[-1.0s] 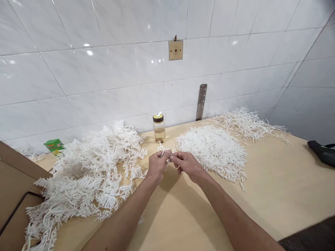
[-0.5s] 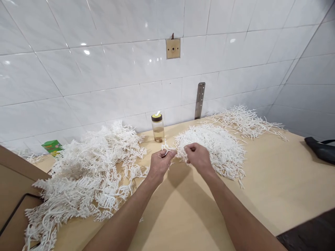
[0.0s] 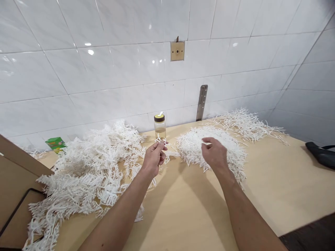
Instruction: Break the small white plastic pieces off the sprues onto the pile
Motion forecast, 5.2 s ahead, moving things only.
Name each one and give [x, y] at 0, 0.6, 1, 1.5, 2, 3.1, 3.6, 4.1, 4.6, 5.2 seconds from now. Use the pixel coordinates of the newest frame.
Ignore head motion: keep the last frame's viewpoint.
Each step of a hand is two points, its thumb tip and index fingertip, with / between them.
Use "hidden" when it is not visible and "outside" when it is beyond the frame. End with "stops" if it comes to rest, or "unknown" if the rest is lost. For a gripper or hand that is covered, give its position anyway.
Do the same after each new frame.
white branched plastic sprue: [164, 151] [166, 152] [169, 159] [169, 158] [176, 165] [184, 165] [179, 167] [173, 160] [171, 164] [169, 159]
left hand: [166, 142]/[166, 145] [165, 139]/[167, 141] [160, 141]/[159, 146] [158, 139]/[159, 145] [165, 144]/[172, 152] [195, 166]/[186, 164] [187, 158]/[182, 167] [174, 149]/[172, 155] [175, 152]/[172, 159] [165, 147]/[166, 152]
right hand: [204, 146]/[201, 141] [175, 152]/[176, 157] [185, 145]/[188, 150] [190, 145]/[194, 148] [194, 143]/[199, 145] [193, 142]/[195, 142] [186, 151]/[180, 143] [183, 147]/[185, 150] [175, 155]/[174, 154] [178, 155]/[180, 153]

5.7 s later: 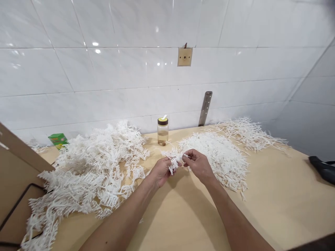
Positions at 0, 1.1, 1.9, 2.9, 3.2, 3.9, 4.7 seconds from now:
left hand: [180, 163]/[178, 162] [178, 163]/[176, 163] [174, 158]/[173, 159] [177, 160]/[174, 168] [174, 157]/[172, 163] [173, 157]/[172, 160] [173, 156]/[170, 162]
right hand: [181, 156]/[185, 158] [187, 152]/[187, 155] [177, 158]/[179, 160] [179, 158]/[179, 162] [178, 159]/[179, 162] [188, 151]/[189, 152] [177, 158]/[177, 160]

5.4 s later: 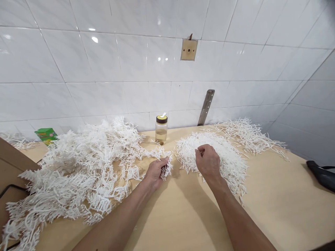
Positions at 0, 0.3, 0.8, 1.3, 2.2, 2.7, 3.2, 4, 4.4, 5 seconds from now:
right hand: [198, 150]/[198, 151] [178, 158]/[174, 158] [174, 159]/[173, 160] [173, 160]/[173, 162] [175, 160]/[172, 158] [173, 160]/[172, 162] [173, 161]/[173, 163] [186, 155]/[185, 156] [174, 162]/[173, 167] [201, 151]/[200, 150]

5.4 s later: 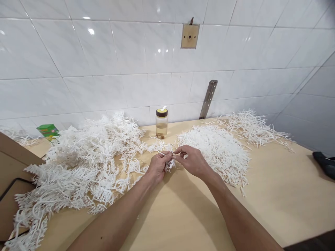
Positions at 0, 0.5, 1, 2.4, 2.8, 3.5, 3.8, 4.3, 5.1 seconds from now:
left hand: [175, 154]/[171, 154] [174, 154]/[172, 155] [174, 153]/[171, 158] [175, 152]/[170, 155] [172, 151]/[169, 155] [172, 152]/[169, 149] [174, 152]/[169, 156] [175, 153]/[170, 160] [178, 157]/[174, 163]
right hand: [175, 155]/[175, 154] [176, 156]/[175, 159] [183, 154]/[182, 157] [176, 152]/[177, 155] [176, 155]/[176, 155] [176, 151]/[175, 154] [176, 150]/[176, 152] [176, 151]/[175, 154] [191, 147]/[189, 148]

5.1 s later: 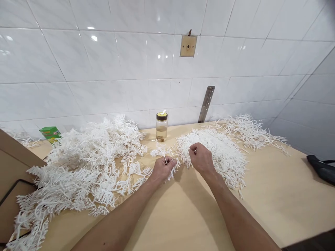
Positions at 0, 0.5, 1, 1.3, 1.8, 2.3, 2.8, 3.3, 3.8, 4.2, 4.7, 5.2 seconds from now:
left hand: [178, 160]/[174, 165] [176, 158]/[173, 163] [173, 157]/[171, 163] [174, 160]/[172, 165] [174, 160]/[171, 165] [171, 157]/[170, 163] [173, 157]/[171, 163] [175, 157]/[171, 164] [171, 153]/[170, 158] [174, 156]/[172, 160] [170, 158]/[170, 162] [169, 154]/[167, 161]
right hand: [190, 150]/[189, 150] [175, 158]/[175, 160] [176, 160]/[177, 161] [178, 160]/[178, 162] [178, 160]/[177, 161] [186, 154]/[182, 153] [176, 158]/[174, 162] [178, 157]/[177, 159] [177, 154]/[177, 159] [175, 158]/[174, 162] [174, 159]/[174, 164] [197, 149]/[195, 150]

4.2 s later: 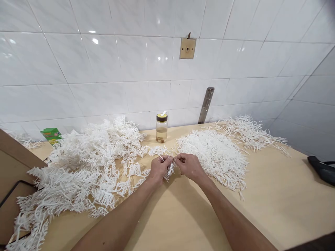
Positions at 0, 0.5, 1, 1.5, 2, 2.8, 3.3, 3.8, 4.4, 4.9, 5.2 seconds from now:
left hand: [175, 157]/[172, 162] [170, 159]/[170, 163] [169, 155]/[167, 163] [171, 156]/[169, 161] [171, 157]/[169, 163] [172, 155]/[170, 160] [171, 155]/[168, 161] [170, 153]/[170, 157] [173, 158]/[168, 153] [173, 160]/[169, 154] [173, 160]/[170, 156]
right hand: [176, 160]/[174, 163] [174, 160]/[174, 165] [197, 150]/[195, 151] [173, 159]/[172, 163] [172, 162]/[173, 166] [170, 162]/[172, 164] [170, 163]/[173, 166] [203, 147]/[204, 143] [173, 158]/[175, 164] [172, 161]/[173, 163] [172, 165]/[173, 166]

